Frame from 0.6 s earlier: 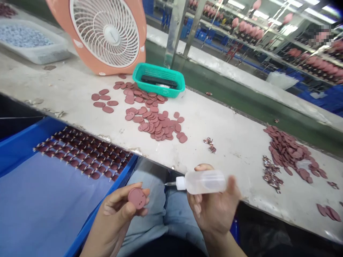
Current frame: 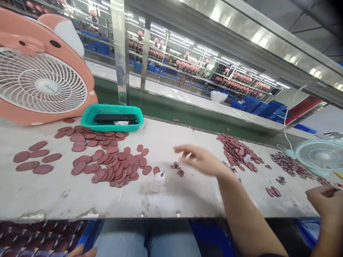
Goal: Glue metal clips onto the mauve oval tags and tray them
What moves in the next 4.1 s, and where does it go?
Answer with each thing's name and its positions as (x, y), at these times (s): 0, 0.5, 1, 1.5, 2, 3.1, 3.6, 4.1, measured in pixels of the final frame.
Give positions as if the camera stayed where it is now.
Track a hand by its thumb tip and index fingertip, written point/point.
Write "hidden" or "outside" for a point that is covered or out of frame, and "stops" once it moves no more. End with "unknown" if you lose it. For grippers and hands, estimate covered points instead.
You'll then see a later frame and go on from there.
shiny metal clip: hidden (182, 122) (165, 187) outside outside outside outside outside
right hand: (175, 157)/(172, 147) (178, 118)/(180, 117) (167, 193)/(165, 184) outside outside outside outside outside

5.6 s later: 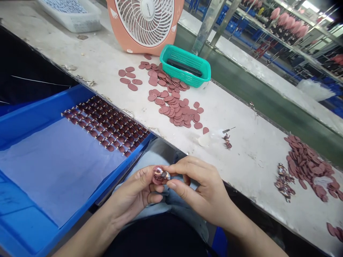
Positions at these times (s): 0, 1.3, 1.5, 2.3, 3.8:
translucent glue bottle: (211, 138) (211, 138) (211, 138) (211, 138) (193, 167)
mauve oval tag: (158, 176) (138, 160) (129, 160) (114, 154) (124, 147)
shiny metal clip: (162, 175) (129, 165) (117, 162) (110, 150) (120, 145)
left hand: (156, 171)/(161, 176) (134, 170)/(130, 171) (124, 166)/(122, 170) (115, 151)/(112, 152) (173, 174)/(169, 179)
right hand: (170, 184)/(162, 172) (139, 172)/(137, 166) (126, 170)/(124, 167) (164, 170)/(161, 168) (175, 175)/(181, 168)

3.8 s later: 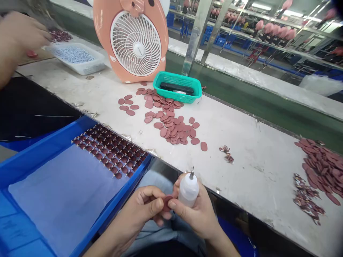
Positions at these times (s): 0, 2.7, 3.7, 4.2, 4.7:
translucent glue bottle: (188, 191) (217, 228) (219, 162) (211, 157) (211, 157)
mauve oval tag: (167, 203) (154, 205) hidden hidden (161, 195)
shiny metal clip: hidden hidden hidden (227, 148) (241, 162)
left hand: (167, 202)/(166, 205) (154, 208)/(158, 194) unknown
right hand: (169, 203)/(177, 192) (214, 249)/(207, 204) (209, 167)/(208, 152) (225, 150)/(225, 145) (246, 165)/(232, 164)

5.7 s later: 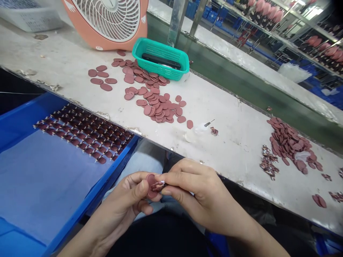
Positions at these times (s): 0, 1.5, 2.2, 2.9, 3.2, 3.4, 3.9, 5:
mauve oval tag: (152, 185) (151, 179) (146, 179) (142, 176) (141, 167) (133, 158) (86, 164) hidden
shiny metal clip: (159, 185) (153, 183) (148, 182) (144, 177) (144, 172) (127, 169) (81, 166) hidden
left hand: (152, 179)/(158, 182) (153, 176)/(158, 176) (150, 175)/(154, 174) (140, 174)/(145, 175) (131, 168)/(145, 164) (130, 170)/(126, 170) (97, 163)/(95, 165) (148, 109)/(148, 103)
right hand: (165, 190)/(154, 185) (161, 186)/(148, 186) (155, 184)/(146, 184) (150, 185)/(144, 172) (147, 177)/(142, 169) (137, 171)/(134, 163) (131, 184)/(124, 176) (186, 138)/(197, 130)

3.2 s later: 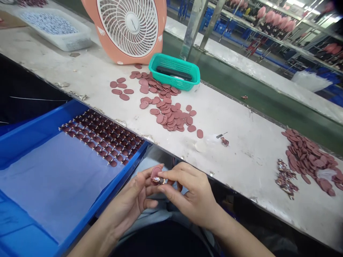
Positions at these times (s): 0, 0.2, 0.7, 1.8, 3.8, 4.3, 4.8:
translucent glue bottle: (207, 143) (207, 143) (207, 143) (204, 148) hidden (215, 211) (215, 211)
mauve oval tag: (156, 174) (150, 165) (103, 167) hidden (120, 169) stops
shiny metal clip: (159, 180) (145, 176) (99, 168) hidden (116, 169) stops
left hand: (147, 174)/(157, 171) (145, 176)/(140, 175) (111, 166)/(109, 168) (161, 117)/(161, 112) (156, 188)/(157, 174) (155, 191)/(157, 174) (155, 190)/(155, 174)
right hand: (161, 185)/(157, 176) (151, 178)/(149, 170) (145, 190)/(139, 182) (197, 148)/(207, 139) unknown

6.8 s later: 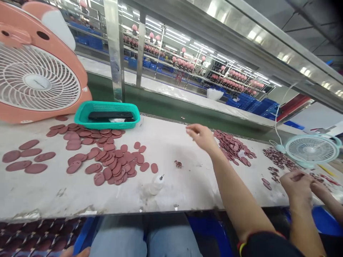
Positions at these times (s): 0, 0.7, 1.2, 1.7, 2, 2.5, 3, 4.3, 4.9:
shiny metal clip: hidden (190, 121) outside outside outside outside outside outside outside
right hand: (184, 134)/(183, 132) (187, 116)/(188, 116) outside outside outside outside outside outside outside

